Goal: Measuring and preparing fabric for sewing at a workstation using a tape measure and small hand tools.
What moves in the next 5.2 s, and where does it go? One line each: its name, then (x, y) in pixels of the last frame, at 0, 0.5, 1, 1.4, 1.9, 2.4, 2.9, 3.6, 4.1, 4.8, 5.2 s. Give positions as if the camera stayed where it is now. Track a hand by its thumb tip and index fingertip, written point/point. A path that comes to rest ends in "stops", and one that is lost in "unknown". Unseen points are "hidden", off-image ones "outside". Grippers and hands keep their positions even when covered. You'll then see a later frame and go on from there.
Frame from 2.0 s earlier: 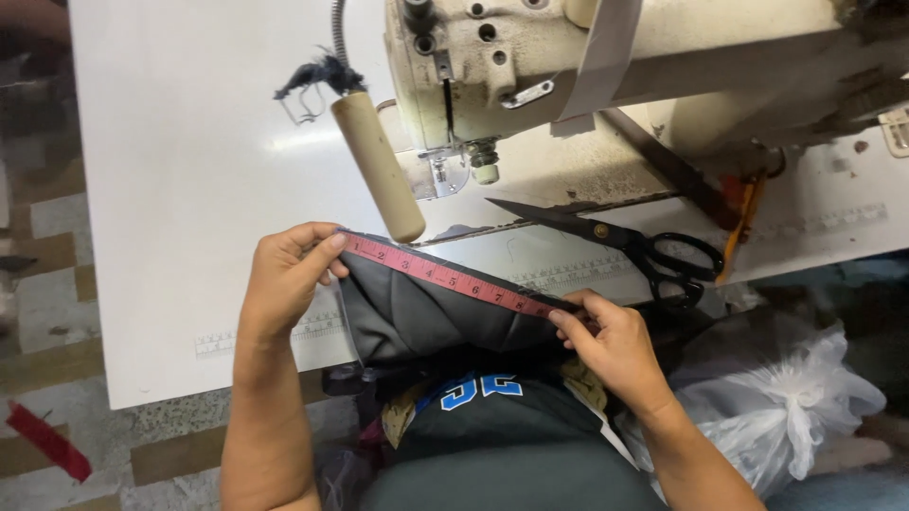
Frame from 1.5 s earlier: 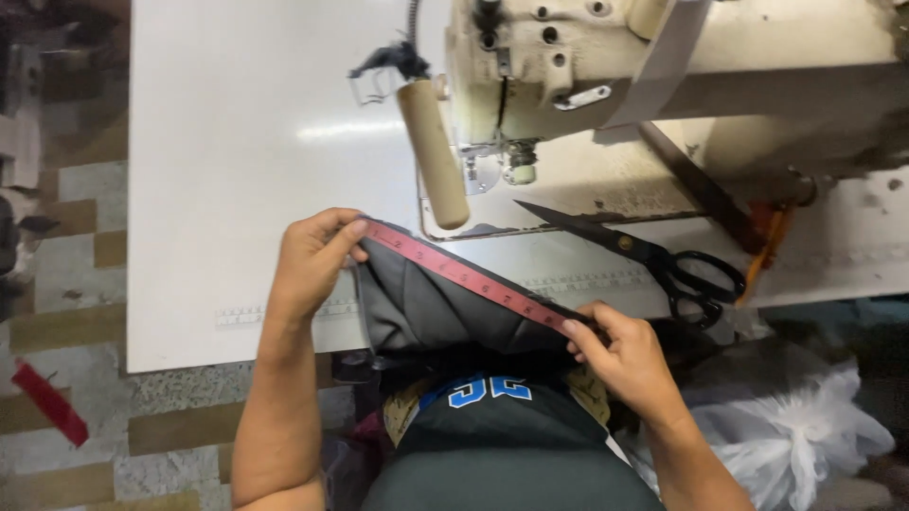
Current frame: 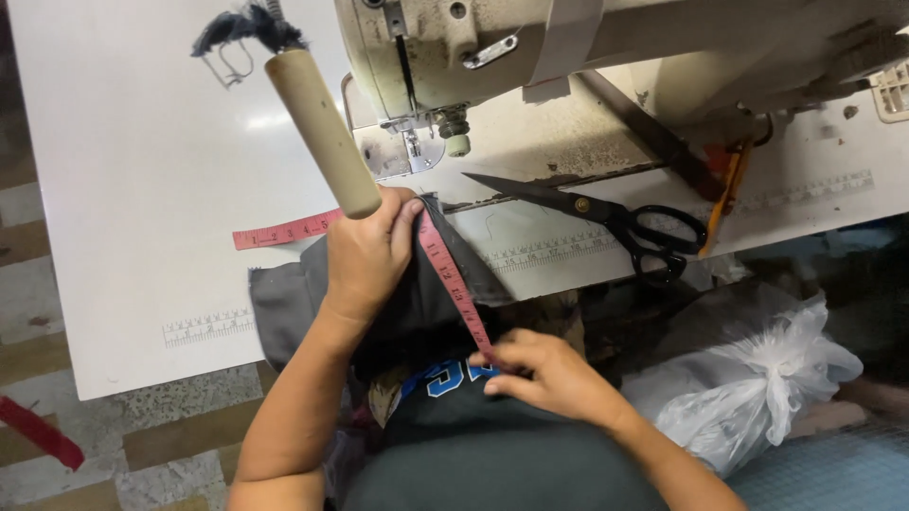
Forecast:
pink tape measure: (438, 253) (408, 262) (384, 273) (427, 292) (416, 253) (420, 250) (419, 254) (416, 248) (369, 248) (368, 285) (280, 362)
gray fabric garment: (398, 305) (378, 307) (355, 307) (388, 334) (399, 311) (402, 309) (405, 308) (398, 309) (376, 324) (338, 339) (231, 353)
left hand: (412, 203)/(408, 206) (351, 204)/(355, 216) (329, 197)/(335, 202) (317, 262)/(322, 272) (330, 231)/(339, 238) (331, 232)/(342, 237) (330, 233)/(338, 238) (324, 234)/(328, 215) (499, 280)/(500, 264) (336, 207)/(347, 213) (102, 249)/(119, 223)
right hand: (486, 385)/(474, 356) (475, 370)/(467, 333) (444, 392)/(419, 359) (622, 297)/(580, 331) (565, 257)/(558, 252) (557, 252)/(558, 256) (555, 254)/(567, 268) (535, 261)/(536, 257) (516, 284)/(511, 278) (408, 393)/(384, 344) (347, 437)/(303, 420)

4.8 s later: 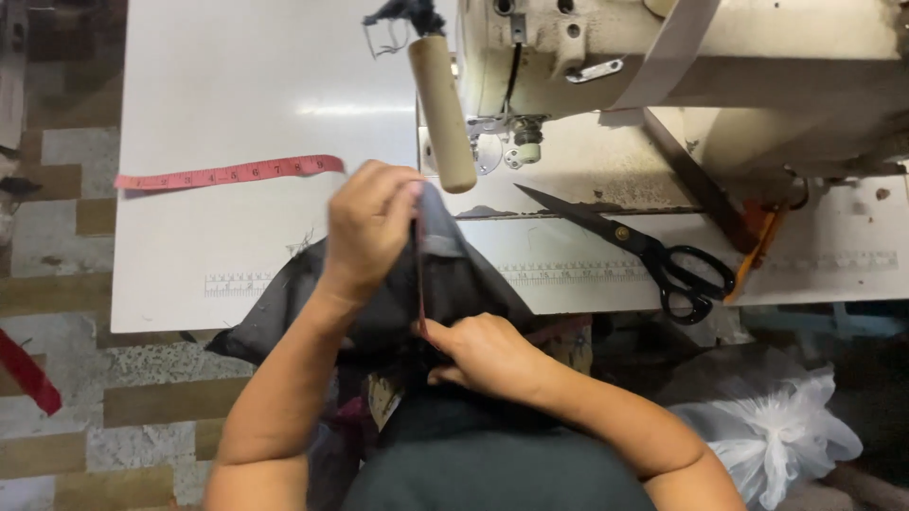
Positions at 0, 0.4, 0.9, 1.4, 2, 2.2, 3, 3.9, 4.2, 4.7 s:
pink tape measure: (420, 263) (335, 316) (471, 247) (513, 211) (495, 256) (488, 263) (491, 270) (448, 222) (568, 274) (534, 270)
gray fabric garment: (391, 305) (306, 293) (447, 334) (471, 306) (457, 305) (452, 305) (457, 316) (450, 322) (454, 309) (444, 312)
left hand: (414, 181)/(422, 190) (217, 174)/(244, 152) (329, 236)/(330, 244) (399, 217)/(396, 229) (391, 214)/(394, 221) (392, 212)/(395, 217) (373, 236)/(372, 249) (559, 270)/(551, 270) (543, 239)/(536, 244) (481, 238)/(482, 246)
right hand: (433, 376)/(418, 325) (372, 406)/(332, 382) (682, 257)/(669, 275) (641, 277)/(622, 250) (601, 316)/(601, 314) (587, 328)/(585, 325) (611, 297)/(609, 295) (576, 282)/(576, 273) (613, 346)/(603, 284) (597, 318)/(587, 302)

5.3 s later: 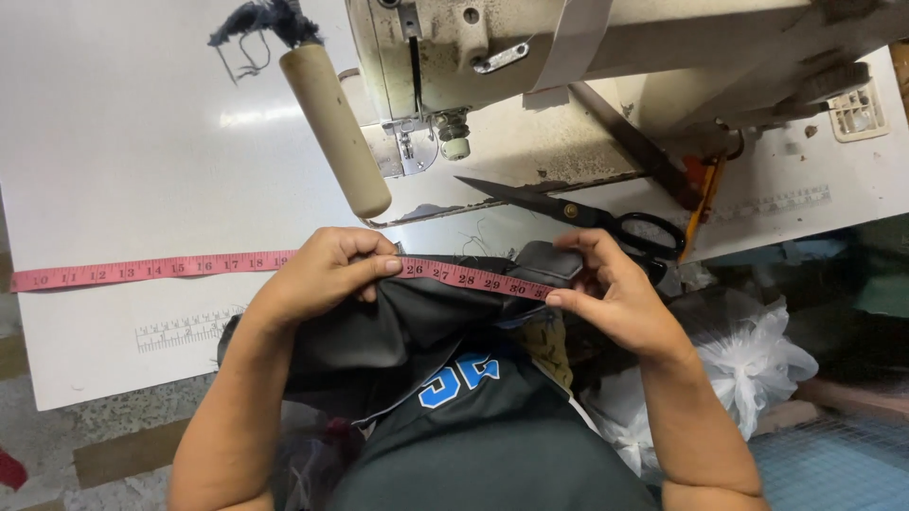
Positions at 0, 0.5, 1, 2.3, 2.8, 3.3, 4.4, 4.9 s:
pink tape measure: (466, 277) (472, 301) (468, 278) (474, 273) (541, 283) (772, 411) (744, 188) (744, 188)
gray fabric garment: (398, 326) (424, 336) (425, 317) (433, 313) (420, 322) (413, 359) hidden hidden
left hand: (397, 264)/(401, 270) (394, 284)/(398, 294) (396, 269)/(399, 275) (398, 270)/(404, 269) (404, 280)/(397, 268) (436, 387)/(458, 363) (455, 352)/(466, 346) (449, 331)/(455, 319)
right hand: (548, 299)/(556, 241) (580, 291)/(564, 278) (560, 281)/(536, 263) (562, 282)/(561, 262) (879, 341)/(831, 317) (898, 304)/outside (690, 252)/(666, 260) (530, 324)/(529, 320)

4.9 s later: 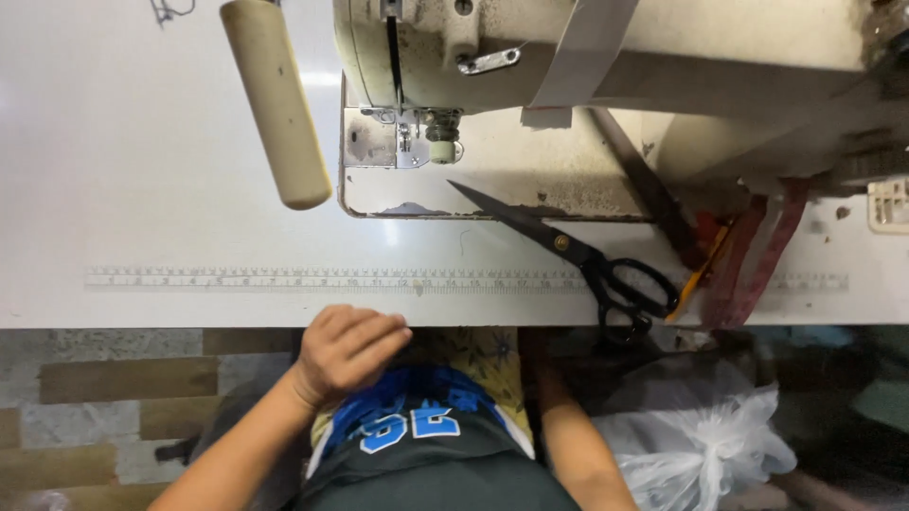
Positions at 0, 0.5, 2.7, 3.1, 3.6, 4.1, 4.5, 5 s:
gray fabric garment: hidden hidden (183, 205) (208, 190) (102, 162) (90, 141) (73, 128) (86, 161)
left hand: (393, 349)/(406, 336) (404, 337)/(405, 319) (82, 16)/(34, 14) outside (167, 193)/(169, 127) (180, 215)/(122, 114) (169, 217)/(117, 123) (164, 211)/(111, 116)
right hand: (505, 347)/(506, 343) (528, 397)/(527, 390) (406, 349)/(406, 336) (451, 279)/(452, 285) (380, 413)/(368, 396) (450, 199)/(479, 166) (406, 197)/(429, 190) (419, 230)/(424, 212)

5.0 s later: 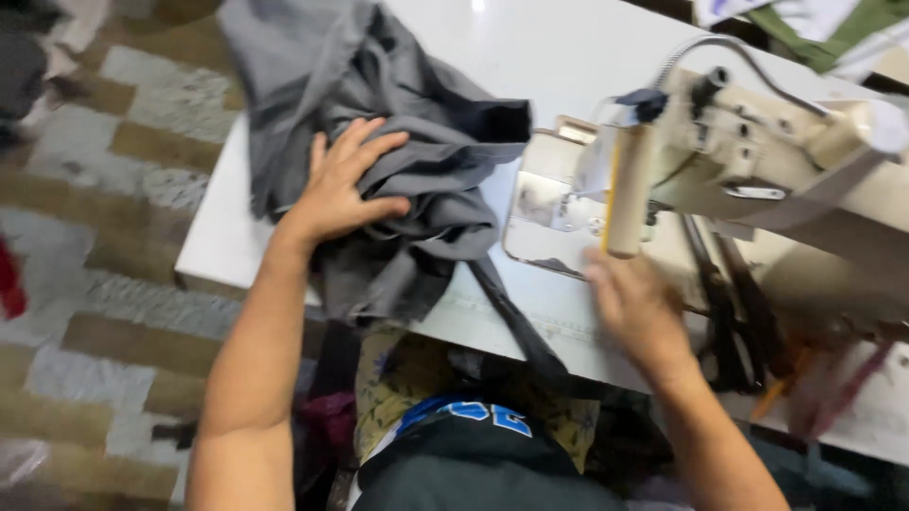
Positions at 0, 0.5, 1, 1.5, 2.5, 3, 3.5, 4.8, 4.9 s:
gray fabric garment: (376, 163) (272, 173) (384, 184) (400, 208) (402, 211) (401, 206) (396, 211) (554, 368) (545, 369)
left hand: (413, 214)/(404, 137) outside/(184, 5) (282, 34)/(260, 20) (270, 56)/(214, 61) (454, 150)/(466, 94) (428, 333)/(430, 329) (422, 359)/(440, 342) (527, 288)/(527, 265) (523, 280)/(527, 270)
right hand: (597, 280)/(604, 267) (624, 373)/(607, 357) (714, 438)/(709, 433) (595, 351)/(596, 305) (519, 433)/(502, 420) (505, 243)/(480, 228) (498, 223)/(470, 212) (717, 360)/(738, 336) (626, 337)/(652, 310)

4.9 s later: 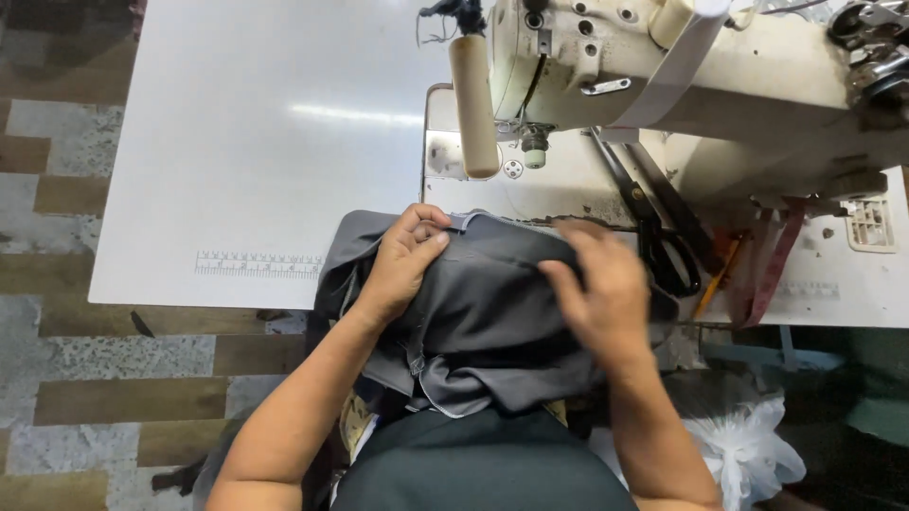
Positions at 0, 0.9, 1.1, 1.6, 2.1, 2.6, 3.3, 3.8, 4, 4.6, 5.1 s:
left hand: (440, 233)/(442, 223) (476, 301)/(495, 291) (448, 257)/(447, 214) (421, 245)/(426, 231) (437, 257)/(451, 236) (458, 274)/(452, 255) (441, 258)/(443, 217) (440, 261)/(428, 199) (435, 243)/(429, 203) (437, 257)/(425, 212) (429, 246)/(421, 227)
right hand: (541, 262)/(559, 230) (499, 231)/(492, 231) (520, 213)/(511, 220) (546, 231)/(540, 224) (555, 232)/(546, 230) (568, 231)/(563, 237) (604, 174)/(604, 171) (601, 187)/(622, 164) (631, 171)/(644, 159) (667, 194)/(673, 187) (655, 204)/(656, 199)

